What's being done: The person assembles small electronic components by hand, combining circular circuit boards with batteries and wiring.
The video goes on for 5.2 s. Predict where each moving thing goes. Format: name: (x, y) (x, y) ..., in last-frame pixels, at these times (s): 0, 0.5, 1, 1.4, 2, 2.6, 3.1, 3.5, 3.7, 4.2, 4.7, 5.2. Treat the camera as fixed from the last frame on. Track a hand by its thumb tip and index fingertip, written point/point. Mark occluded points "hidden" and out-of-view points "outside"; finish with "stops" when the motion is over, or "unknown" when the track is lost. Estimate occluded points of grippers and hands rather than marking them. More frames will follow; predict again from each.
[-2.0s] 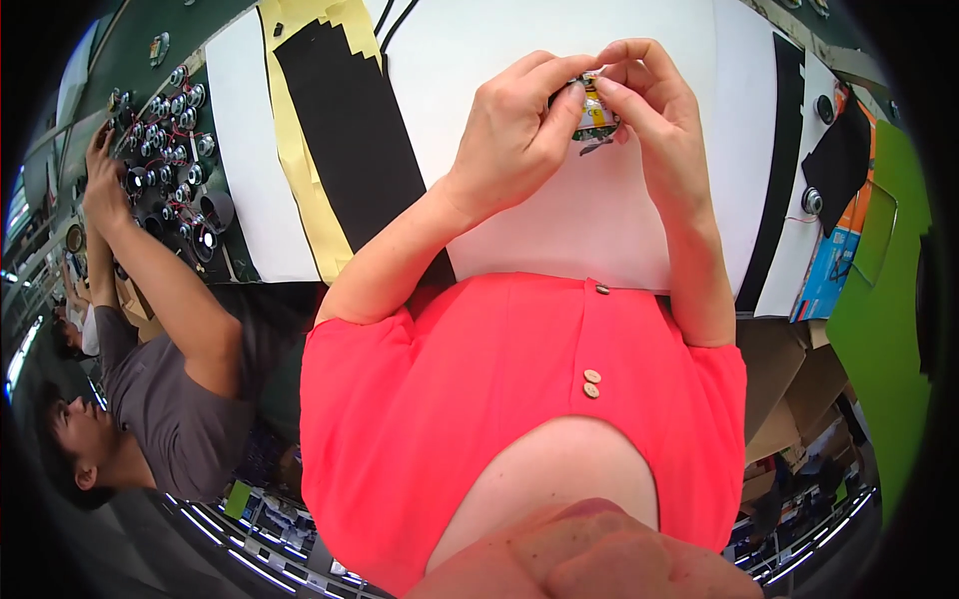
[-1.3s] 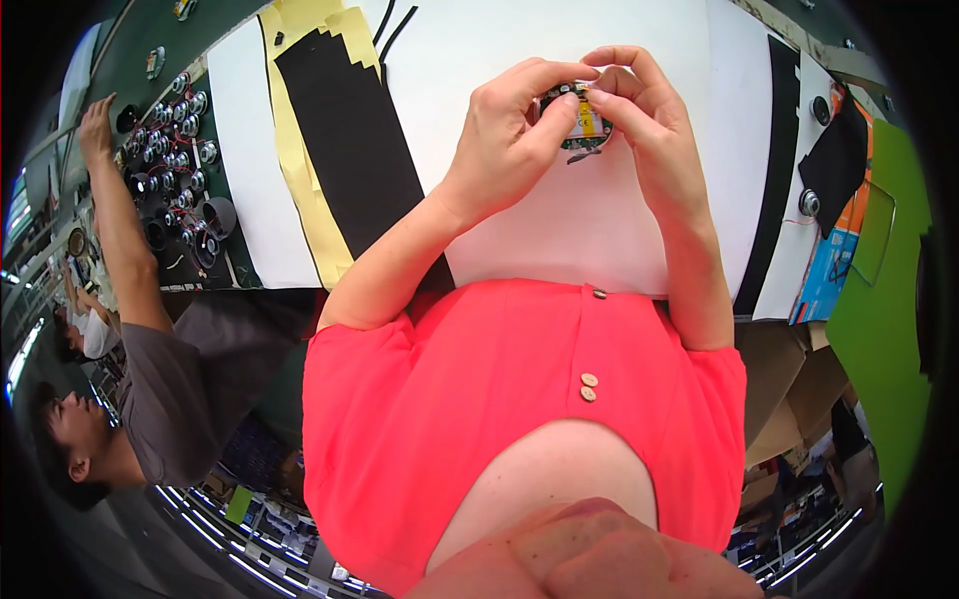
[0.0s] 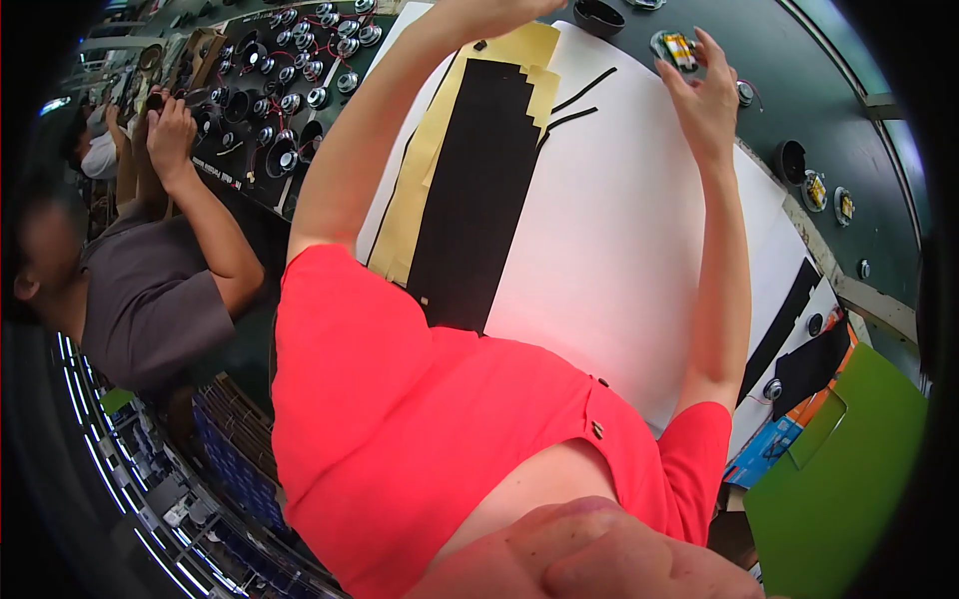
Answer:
round circuit board with battery: (676, 51) (662, 226) (660, 221) (659, 224) (663, 229) (651, 237) (653, 236) (650, 232) (648, 232) (660, 235) (674, 238) (675, 231)
left hand: (554, 5)/outside (531, 83)/(535, 76) (515, 57)/(514, 58) outside (532, 13)/(530, 11) (531, 131)/(531, 124) (545, 110)/(534, 108) (607, 22)/(603, 22) (638, 14)/(633, 18) (639, 1)/outside (662, 238)/(684, 210) (655, 244)/(682, 217)
right hand: (669, 59)/(700, 30) (654, 258)/(657, 203) (659, 239)/(686, 196) (656, 245)/(684, 200) (666, 250)/(690, 207) (658, 261)/(679, 219) (659, 261)/(681, 218) (655, 259)/(677, 216) (654, 260)/(675, 218) (664, 263)/(689, 224) (688, 260)/(713, 252) (676, 246)/(682, 243)

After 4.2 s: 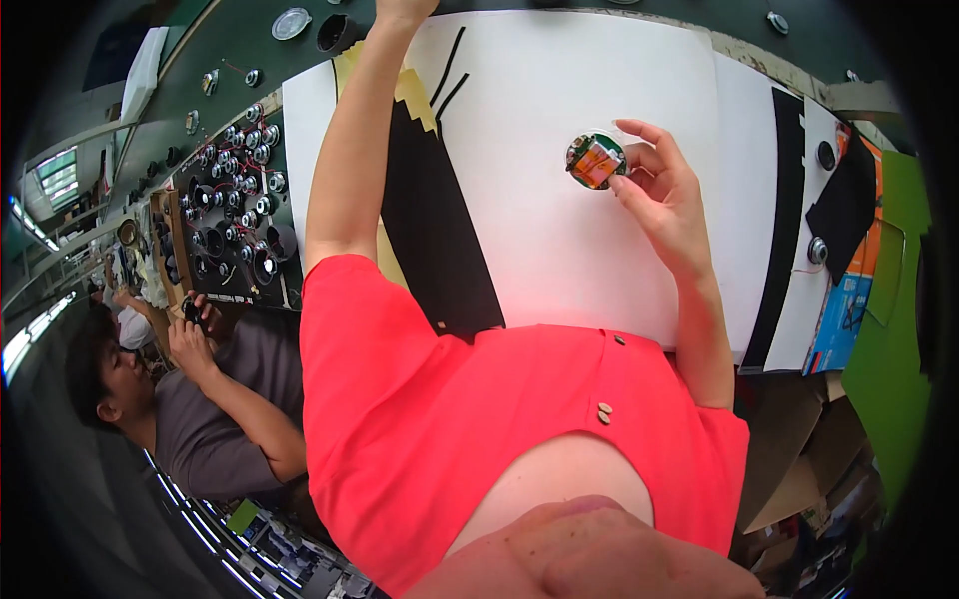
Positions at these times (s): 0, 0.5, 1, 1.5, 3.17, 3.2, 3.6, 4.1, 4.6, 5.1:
round circuit board with battery: (595, 160) (604, 155) (600, 148) (599, 145) (594, 135) (594, 135) (601, 139) stops
left hand: outside (588, 163)/(599, 121) (589, 172)/(593, 131) (592, 168)/(588, 120) (580, 157)/(587, 114) (580, 157)/(586, 113) (581, 162)/(597, 123) (577, 157)/(602, 123) (584, 166)/(606, 129) (585, 166)/(606, 129)
right hand: (615, 185)/(618, 131) (634, 168)/(651, 145) (611, 162)/(617, 155) (614, 157)/(618, 146) (602, 158)/(605, 156) (602, 158)/(605, 156) (600, 163)/(606, 165) (600, 166)/(605, 169) (604, 171)/(611, 178) (605, 173)/(611, 176)

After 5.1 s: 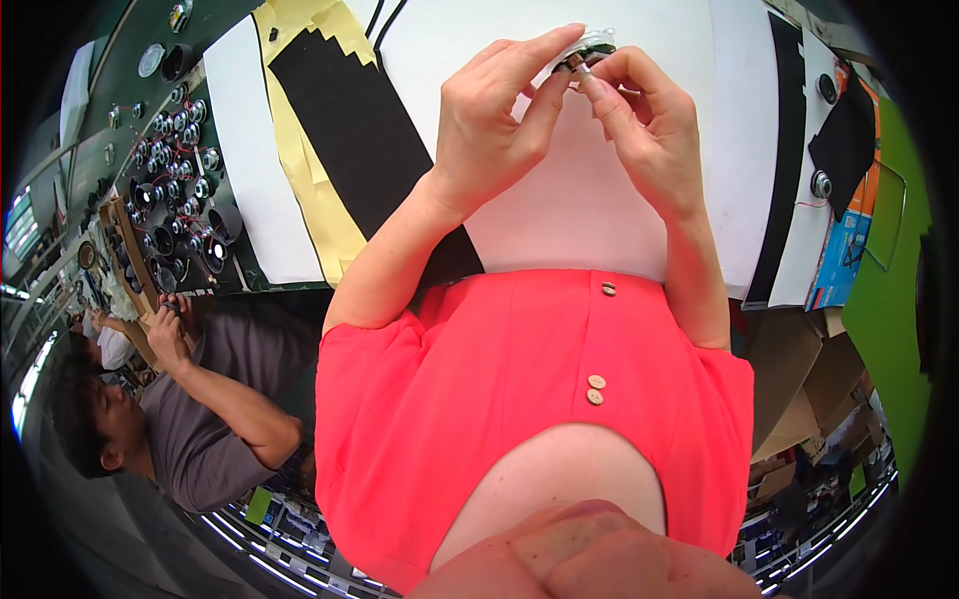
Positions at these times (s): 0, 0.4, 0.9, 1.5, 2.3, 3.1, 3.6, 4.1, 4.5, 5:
round circuit board with battery: (586, 51) (585, 54) (587, 58) (581, 84) (559, 89) (556, 101) (558, 109) (542, 93) outside outside
left hand: (561, 79)/(587, 32) (555, 80)/(587, 38) (559, 82)/(589, 44) (557, 72)/(577, 30) (567, 102)/(580, 42) (546, 80)/(565, 62) (552, 90)/(570, 67) (544, 77)/(572, 51) outside outside
right hand: (588, 85)/(594, 89) (587, 85)/(589, 88) (588, 84)/(591, 93) (611, 59)/(614, 45) (568, 64)/(580, 52) (573, 75)/(571, 54) (583, 80)/(581, 58) (573, 69)/(570, 52) outside outside

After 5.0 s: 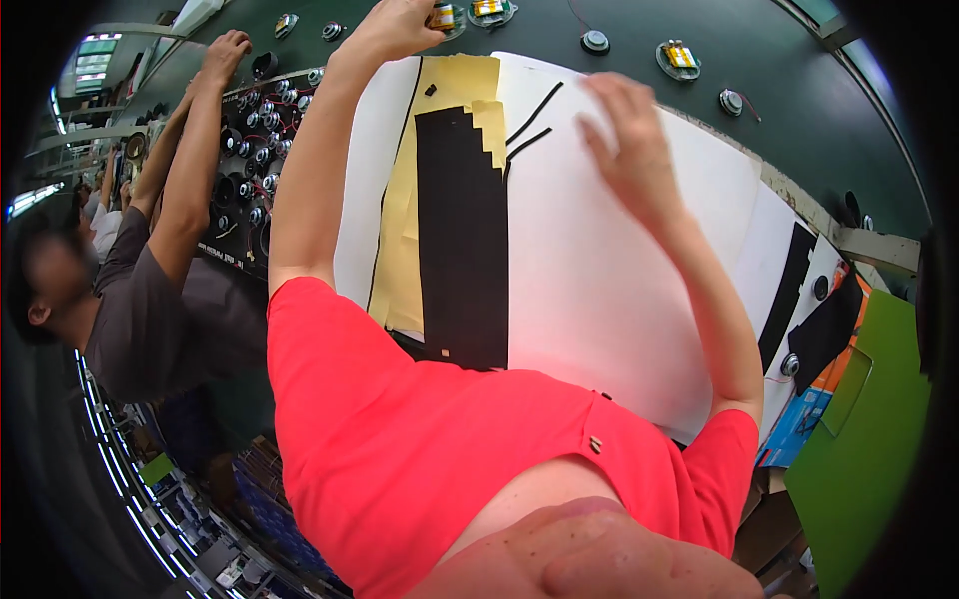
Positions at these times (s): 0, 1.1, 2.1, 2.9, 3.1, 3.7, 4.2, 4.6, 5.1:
round circuit board with battery: (445, 19) (615, 137) (629, 237) (634, 243) stops
round circuit board with battery: (490, 10) (639, 211) (663, 213) stops
left hand: (434, 35)/(437, 29) (621, 169)/(631, 103) (628, 255)/(661, 218) (631, 260)/(663, 231) (629, 256)/(651, 211) (625, 252)/(645, 215) (623, 252)/(647, 215) (622, 253)/(645, 217) (615, 256)/(646, 223)
right hand: (581, 124)/(584, 84) (647, 210)/(649, 194) (646, 248)/(641, 245) (651, 245)/(644, 244) (651, 243)/(648, 241) (654, 248)/(649, 248) stops

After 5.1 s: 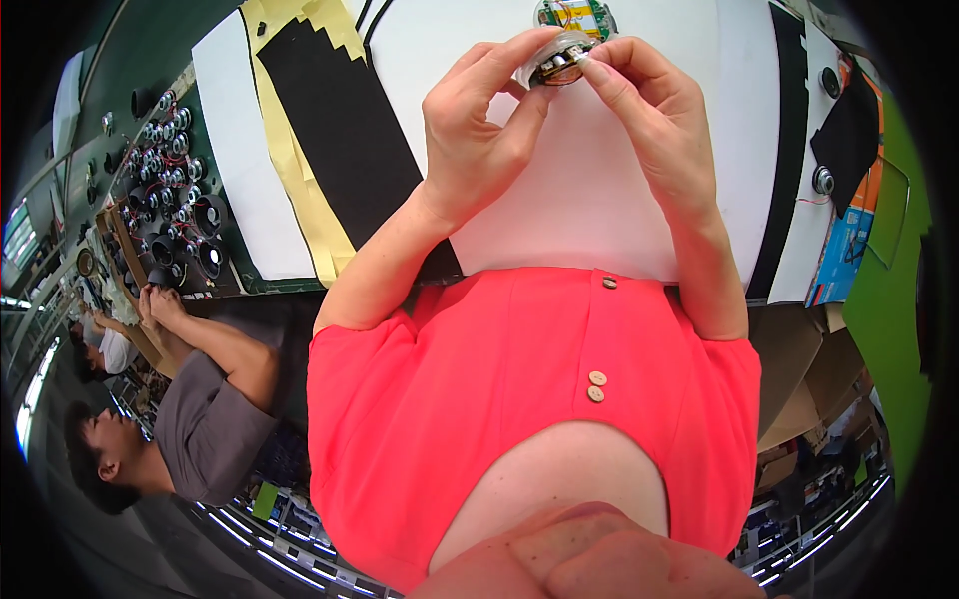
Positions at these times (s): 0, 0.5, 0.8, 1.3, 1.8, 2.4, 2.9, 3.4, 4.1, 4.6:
round circuit board with battery: (559, 60) (568, 66) (567, 66) (564, 89) (568, 93) (564, 98) (581, 82) (584, 87) (583, 106) (588, 113)
left hand: (541, 91)/(555, 33) (554, 99)/(556, 70) (557, 93)/(554, 30) (559, 97)/(559, 53) (568, 102)/(567, 61) (562, 104)/(567, 66) (582, 104)/(574, 39) (576, 104)/(571, 41) (555, 96)/(569, 63) (562, 103)/(574, 76)
right hand: (591, 64)/(582, 67) (631, 94)/(620, 92) (600, 68)/(605, 41) (582, 83)/(577, 60) (589, 86)/(584, 64) (592, 94)/(586, 68) (609, 73)/(593, 45) (578, 86)/(582, 46) (582, 90)/(576, 59) (590, 92)/(570, 62)

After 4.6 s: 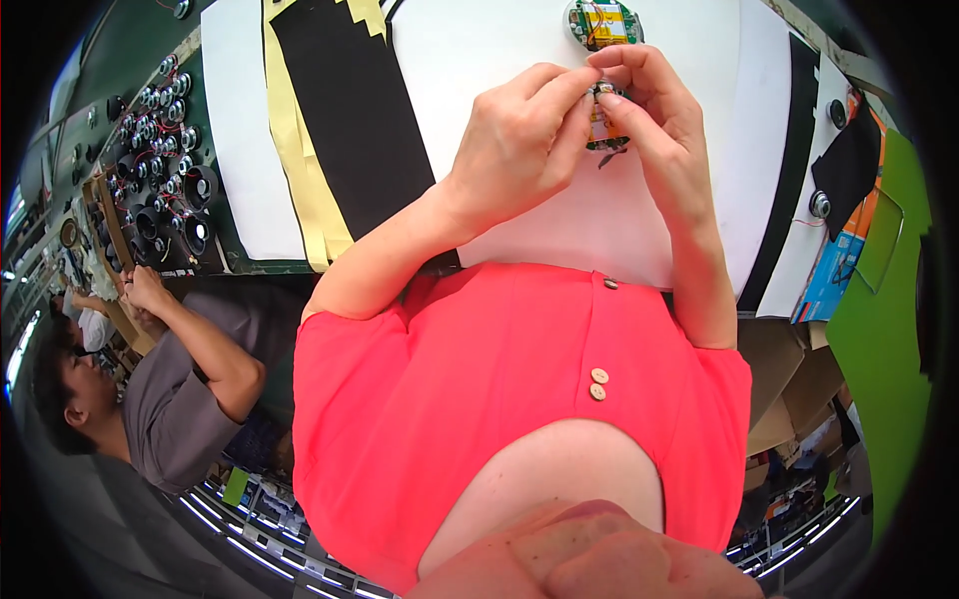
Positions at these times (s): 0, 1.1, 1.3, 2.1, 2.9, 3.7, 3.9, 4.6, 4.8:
round circuit board with battery: (605, 117) (594, 94) outside hidden hidden hidden hidden hidden hidden
round circuit board with battery: (604, 24) (604, 24) (604, 24) (578, 37) (593, 62) (598, 64) (593, 61) stops
left hand: (581, 104)/(596, 79) (577, 77)/(601, 54) outside outside (561, 72)/(583, 28) (583, 95)/(602, 37) (580, 84)/(600, 31) (568, 77)/(596, 53) (572, 83)/(589, 32)
right hand: (610, 97)/(594, 65) (610, 78)/(602, 27) (612, 60)/(645, 2) (559, 70)/outside (589, 96)/(589, 90) (608, 82)/(601, 76) (610, 82)/(594, 75) (598, 82)/(598, 86) (596, 84)/(590, 95)

